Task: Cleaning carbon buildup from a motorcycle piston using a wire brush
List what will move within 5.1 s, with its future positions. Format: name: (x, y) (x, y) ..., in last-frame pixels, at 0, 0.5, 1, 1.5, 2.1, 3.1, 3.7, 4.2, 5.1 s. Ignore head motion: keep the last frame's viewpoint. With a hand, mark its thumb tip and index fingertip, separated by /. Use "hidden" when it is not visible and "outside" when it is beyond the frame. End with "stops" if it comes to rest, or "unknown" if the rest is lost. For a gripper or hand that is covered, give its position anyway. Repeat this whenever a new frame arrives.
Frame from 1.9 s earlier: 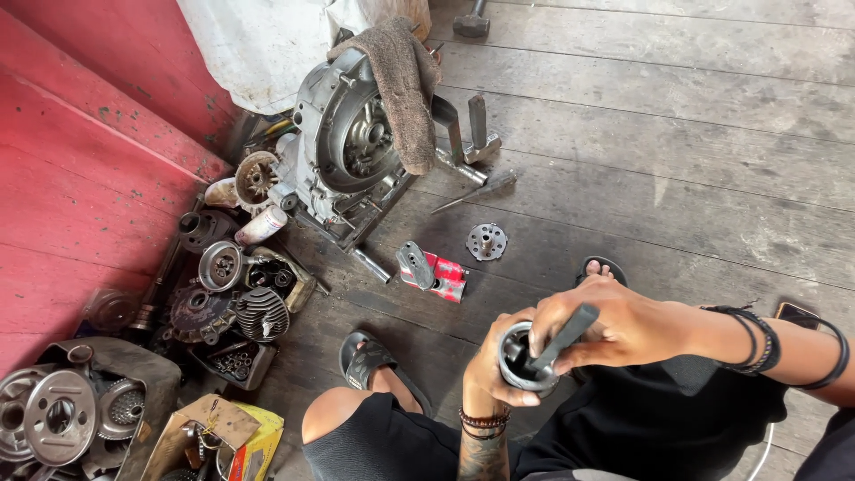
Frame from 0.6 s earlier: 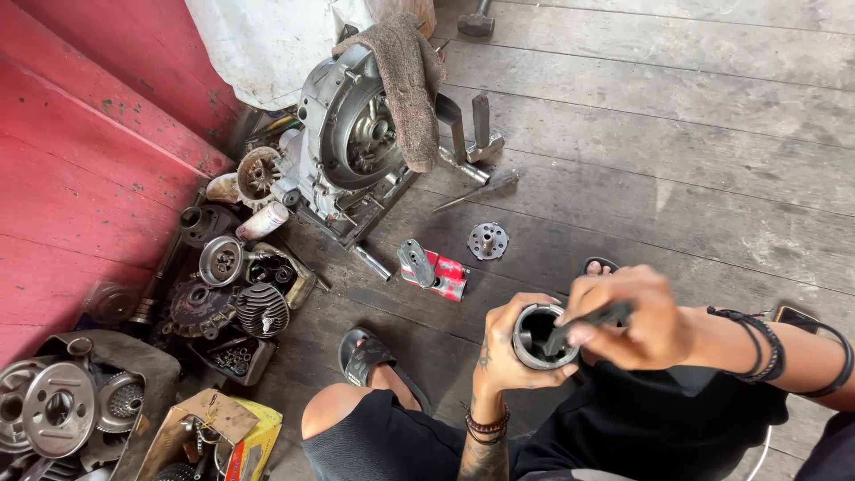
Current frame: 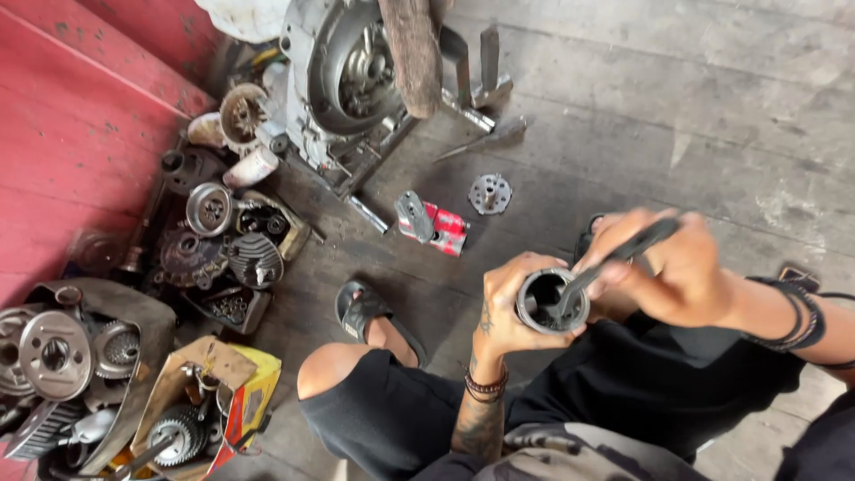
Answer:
silver motorcycle piston: (552, 301) (553, 297) (491, 257) (489, 265) (497, 280) (510, 289) (532, 294) (531, 296) (510, 251)
black-handled wire brush: (615, 258) (587, 275) (671, 182) (596, 212) (614, 268) (618, 252) (613, 276) (613, 302) (631, 196)
left hand: (582, 326)/(562, 269) (579, 319)/(562, 267) (448, 247)/(497, 224) (521, 294)/(471, 242) (536, 312)/(482, 252) (538, 331)/(498, 257) (568, 333)/(530, 259) (568, 334)/(530, 263) (472, 242)/(520, 225)
right hand: (606, 267)/(614, 273) (570, 290)/(572, 283) (725, 177)/(688, 164) (664, 238)/(641, 239) (642, 267)/(644, 261) (641, 252)/(639, 240) (640, 278)/(643, 267) (639, 299)/(648, 291) (663, 215)/(647, 201)

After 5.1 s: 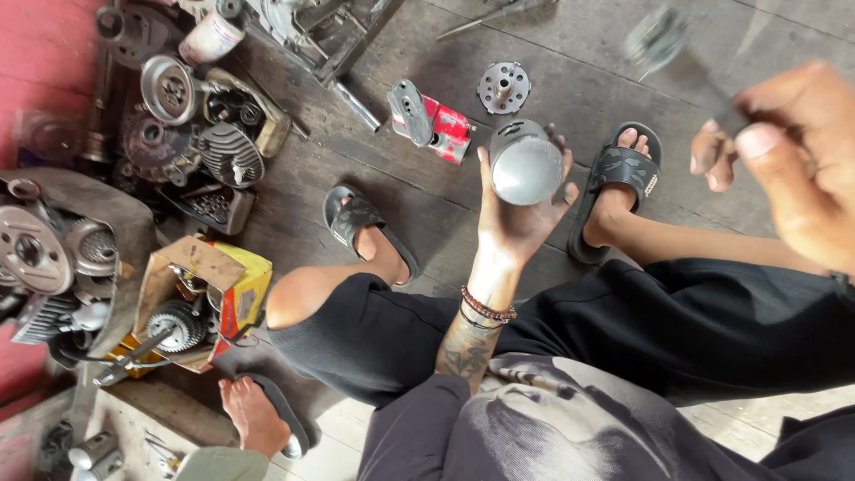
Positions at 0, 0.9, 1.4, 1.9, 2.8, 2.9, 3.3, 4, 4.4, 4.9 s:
silver motorcycle piston: (525, 162) (593, 247) (565, 230) (542, 234) (536, 231) (541, 233) (527, 217) (523, 218) (530, 217) (530, 223)
black-handled wire brush: (711, 99) (641, 206) (708, 119) (658, 223) (605, 246) (613, 229) (574, 209) (577, 197) (578, 202) (617, 228)
left hand: (479, 148)/(543, 127) (533, 253)/(573, 222) (528, 248)/(547, 205) (500, 234)/(534, 211) (500, 223)/(567, 163) (506, 223)/(565, 166) (484, 187)/(548, 156) (481, 178)/(537, 154) (480, 188)/(539, 157) (483, 192)/(558, 160)
right hand: (751, 131)/(732, 107) (644, 279)/(666, 170) (744, 149)/(740, 106) (673, 229)/(683, 221) (624, 237)/(634, 243) (634, 221)/(643, 228) (608, 210)/(615, 208) (601, 201)/(607, 197) (602, 201)/(599, 194) (624, 231)/(612, 218)

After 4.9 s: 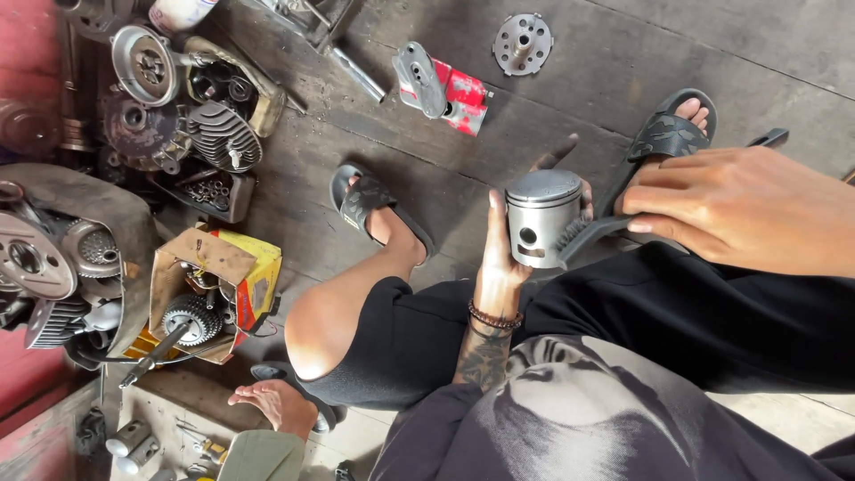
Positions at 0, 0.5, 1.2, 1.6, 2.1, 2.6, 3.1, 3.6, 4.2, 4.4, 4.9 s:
black-handled wire brush: (641, 218) (654, 198) (644, 228) (639, 239) (644, 213) (640, 234) (631, 239) (637, 223) (637, 220) (632, 244) (644, 212)
left hand: (489, 190)/(572, 142) (520, 201)/(584, 138) (506, 194)/(584, 137) (512, 184)/(586, 138) (519, 187)/(587, 141) (524, 188)/(594, 139) (526, 202)/(594, 139) stops
right hand: (650, 222)/(636, 206) (670, 199)/(658, 185) (658, 225)/(655, 215) (653, 246)/(650, 229) (669, 211)/(672, 215) (661, 229)/(671, 233) (651, 237)/(661, 237) (659, 217)/(666, 221) (659, 215)/(665, 224) (644, 247)/(648, 230) (666, 207)/(677, 213)

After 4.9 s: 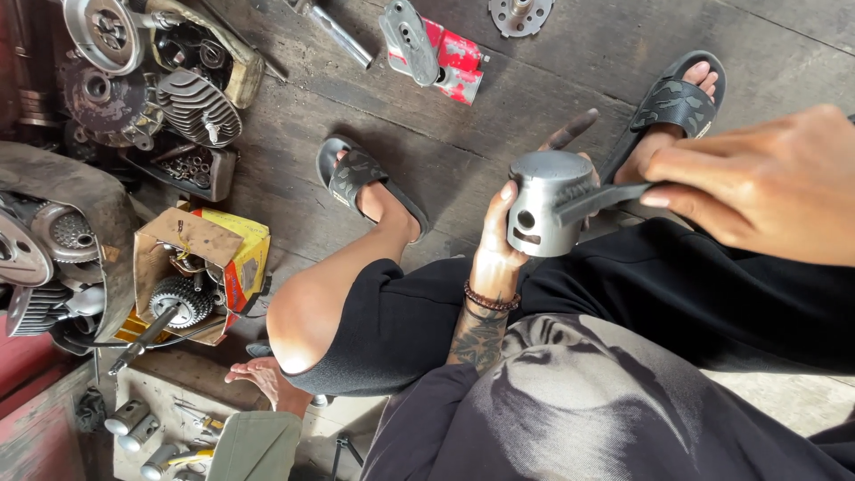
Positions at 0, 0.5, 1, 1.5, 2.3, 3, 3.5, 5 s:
silver motorcycle piston: (548, 204) (551, 202) (562, 199) (566, 203) (572, 176) (571, 185) (556, 189) (555, 21)
black-handled wire brush: (641, 191) (623, 229) (656, 190) (642, 231) (635, 211) (647, 189) (664, 168) (718, 24)
left hand: (513, 187)/(584, 116) (516, 175)/(585, 113) (515, 170)/(587, 105) (533, 214)/(592, 105) (559, 191)/(517, 100) (527, 181)/(534, 97) (497, 183)/(536, 90) (588, 99)/outside
right hand: (664, 185)/(675, 191) (643, 226)/(646, 214) (659, 209)/(683, 191) (663, 229)/(671, 219) (657, 198)/(673, 200) (673, 177)/(683, 179) (686, 159)/(656, 150) (673, 71)/(703, 36)

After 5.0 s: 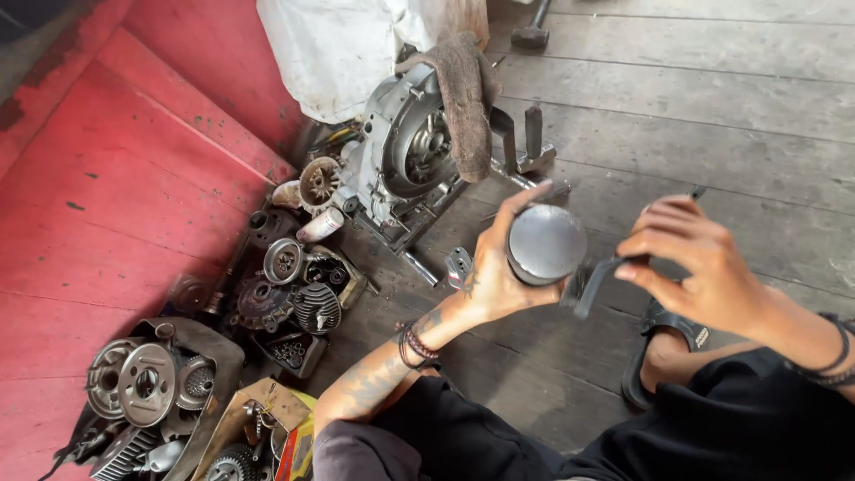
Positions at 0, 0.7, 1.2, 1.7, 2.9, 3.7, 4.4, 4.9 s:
silver motorcycle piston: (545, 246) (529, 227) (539, 242) (555, 254) (546, 268) (550, 249) (550, 248) (565, 270)
black-handled wire brush: (628, 257) (621, 238) (643, 240) (644, 268) (641, 279) (644, 255) (640, 264) (673, 233)
left hand: (569, 281)/(542, 186) (564, 250)/(519, 187) (553, 250)/(532, 193) (542, 250)/(560, 193) (553, 241)/(557, 228) (547, 230)/(558, 204) (544, 235)/(556, 205) (562, 249)/(583, 235)
right hand: (614, 275)/(623, 261) (605, 243)/(617, 241) (638, 247)/(652, 233) (625, 273)/(641, 270) (630, 288)/(646, 277) (632, 258)/(646, 255) (625, 264)/(641, 262) (671, 236)/(678, 233)

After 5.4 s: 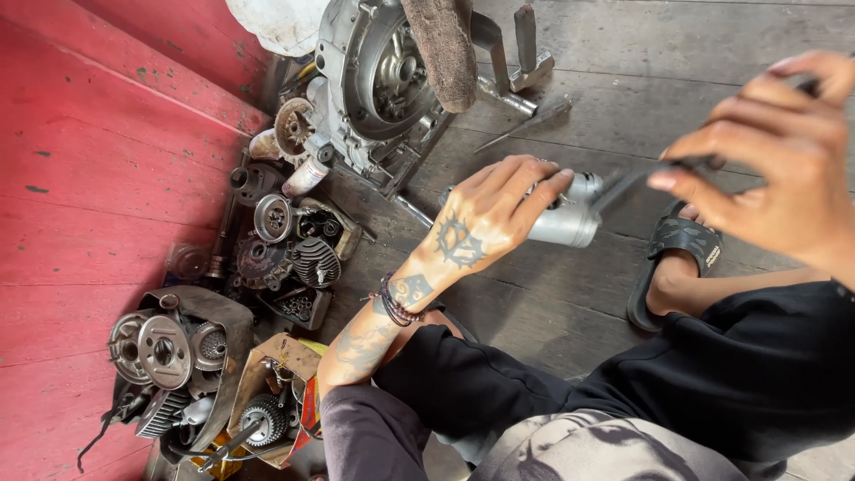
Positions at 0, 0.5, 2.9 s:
silver motorcycle piston: (561, 210) (565, 208) (541, 194)
black-handled wire brush: (681, 163) (683, 187) (696, 409)
left hand: (545, 197)/(568, 171) (542, 199)/(571, 169) (520, 212)/(537, 155)
right hand: (646, 168)/(678, 163) (616, 214)/(651, 206) (676, 359)/(677, 379)

